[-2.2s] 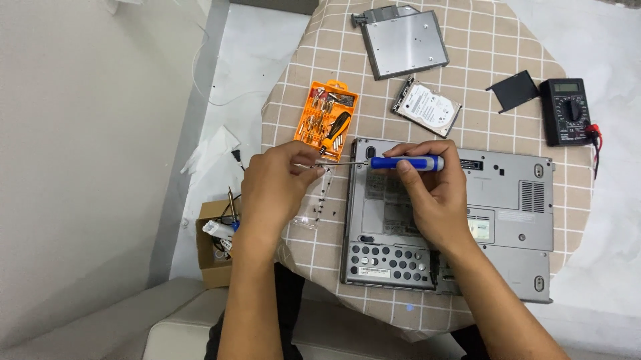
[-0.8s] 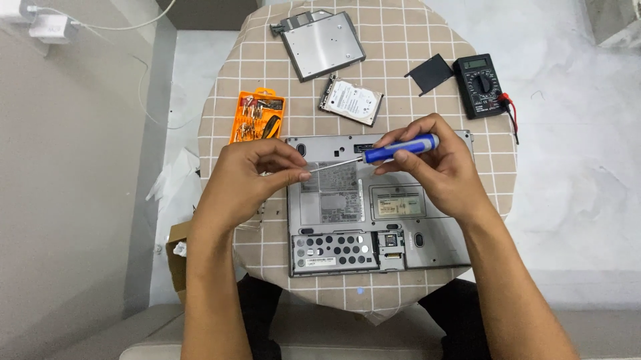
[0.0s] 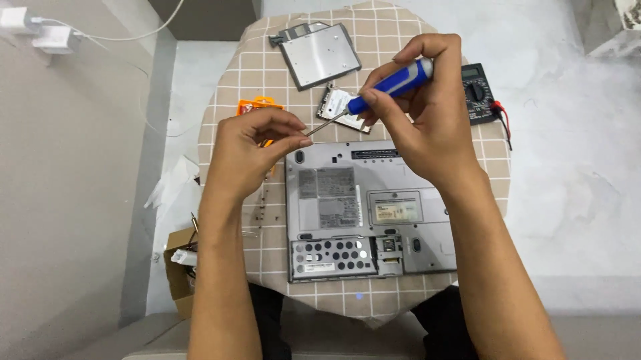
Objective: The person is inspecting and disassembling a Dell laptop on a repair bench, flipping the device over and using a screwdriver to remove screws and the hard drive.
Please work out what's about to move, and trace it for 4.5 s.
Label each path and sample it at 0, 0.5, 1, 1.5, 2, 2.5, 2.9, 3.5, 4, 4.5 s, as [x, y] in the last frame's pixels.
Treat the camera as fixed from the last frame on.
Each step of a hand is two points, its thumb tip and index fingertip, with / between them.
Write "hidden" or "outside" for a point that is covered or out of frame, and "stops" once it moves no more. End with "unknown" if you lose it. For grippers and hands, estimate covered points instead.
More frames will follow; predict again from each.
blue and grey screwdriver: [373, 96] [354, 83] [383, 91] [369, 99] [361, 112] [362, 102] [323, 107] [297, 109] stops
tiny black screw: [306, 135] [290, 127] [293, 113] [283, 108] [288, 107] [272, 106] hidden hidden hidden hidden
left hand: [310, 142]/[303, 129] [287, 129]/[284, 117] [279, 122]/[282, 106] [274, 113]/[277, 97] [279, 111]/[286, 99] [254, 103]/[268, 90] [318, 135]/[316, 110] [296, 126]/[302, 122] [299, 127]/[300, 127] [298, 128]/[302, 130]
right hand: [367, 94]/[401, 64] [352, 78]/[377, 50] [396, 80]/[443, 67] [376, 99]/[422, 86] [356, 122]/[398, 101] [362, 106]/[411, 85] [309, 119]/[319, 84] [300, 118]/[295, 74] stops

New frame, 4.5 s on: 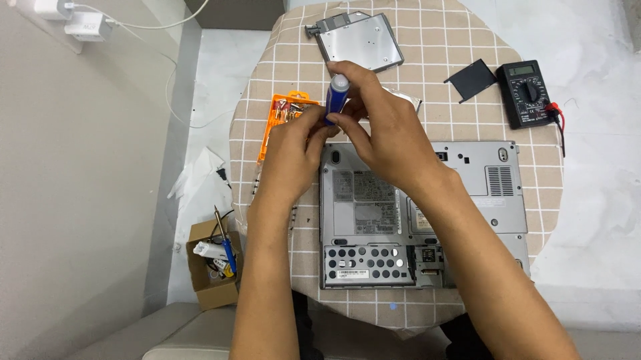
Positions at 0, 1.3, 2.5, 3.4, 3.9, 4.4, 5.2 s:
blue and grey screwdriver: [334, 106] [320, 108] [318, 116] [317, 116] [316, 116] [319, 115] [324, 115]
left hand: [330, 126]/[334, 128] [325, 127]/[306, 88] [326, 124]/[304, 99] [320, 129]/[304, 86] [325, 125]/[299, 96] [319, 134]/[310, 102] [331, 121]/[320, 98]
right hand: [335, 117]/[333, 69] [364, 104]/[311, 92] [353, 105]/[318, 101] [325, 98]/[352, 107] [340, 106]/[300, 97] [345, 105]/[317, 100] [359, 98]/[333, 97]

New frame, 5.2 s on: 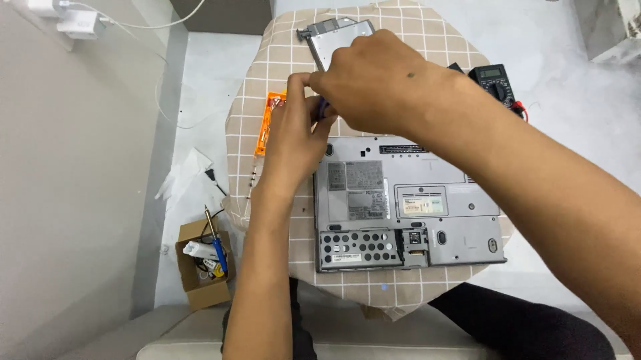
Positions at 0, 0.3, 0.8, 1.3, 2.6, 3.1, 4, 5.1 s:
left hand: [330, 113]/[321, 92] [324, 123]/[315, 84] [331, 118]/[311, 98] [324, 132]/[315, 87] [315, 127]/[313, 99] [323, 122]/[318, 107] [317, 122]/[322, 102] [317, 126]/[317, 106]
right hand: [355, 92]/[331, 93] [337, 103]/[344, 102] [356, 89]/[305, 87] [302, 109]/[322, 104] [330, 101]/[340, 110] [352, 98]/[332, 108] [309, 102]/[335, 99] [329, 117]/[324, 109]

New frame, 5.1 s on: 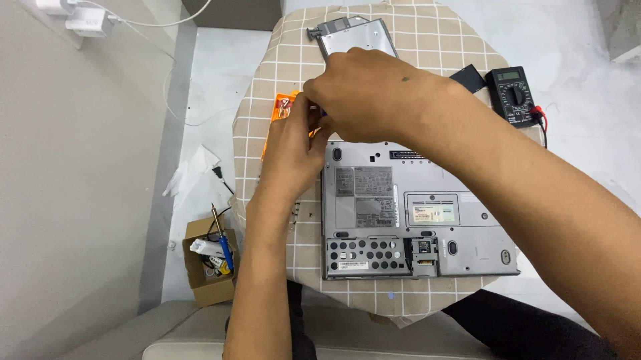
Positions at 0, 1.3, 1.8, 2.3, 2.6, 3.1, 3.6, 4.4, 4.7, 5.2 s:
blue and grey screwdriver: hidden hidden hidden [323, 98] [337, 117] [351, 165] [350, 168] [497, 145] [520, 150] [531, 154]
tiny black screw: hidden hidden hidden hidden hidden hidden hidden [414, 133] [434, 132] [443, 133]
left hand: [325, 128]/[325, 107] [320, 127]/[327, 112] [322, 131]/[331, 123] [309, 136]/[317, 127] [308, 149]/[317, 141] [244, 107]/[249, 93] [248, 105]/[254, 95] [416, 142]/[410, 125] [431, 126]/[431, 125] [441, 129]/[442, 127]
right hand: [338, 119]/[332, 111] [335, 108]/[350, 117] [331, 112]/[347, 109] [306, 113]/[314, 104] [308, 135]/[312, 132] [334, 172]/[329, 159] [335, 174]/[330, 164] [488, 140]/[479, 129] [521, 149]/[508, 137] [530, 154]/[518, 141]

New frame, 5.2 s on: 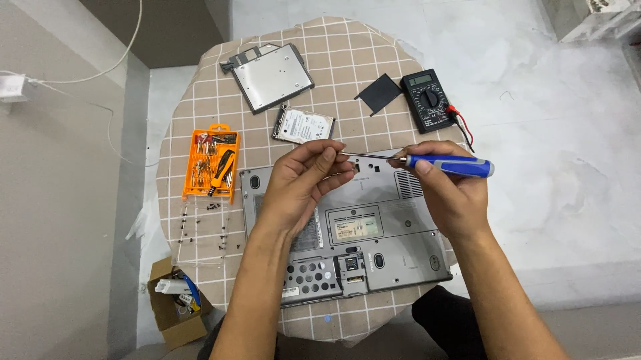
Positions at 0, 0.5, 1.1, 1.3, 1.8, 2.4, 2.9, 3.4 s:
blue and grey screwdriver: [423, 162] [425, 162] [430, 170] [434, 159] [440, 146] [480, 103] [455, 111] [453, 111]
tiny black screw: [340, 152] [344, 156] [352, 172] [357, 164] [373, 153] hidden hidden hidden
left hand: [333, 150]/[340, 146] [337, 151]/[344, 150] [349, 170]/[351, 167] [353, 163]/[356, 158] [365, 148]/[370, 147] [449, 138]/[457, 114] [431, 135]/[440, 117] [432, 135]/[439, 117]
right hand: [418, 163]/[412, 151] [417, 161]/[411, 150] [408, 178]/[406, 165] [414, 165]/[410, 154] [418, 153]/[423, 137] [455, 116]/[464, 110] [442, 122]/[444, 123] [437, 120]/[442, 123]

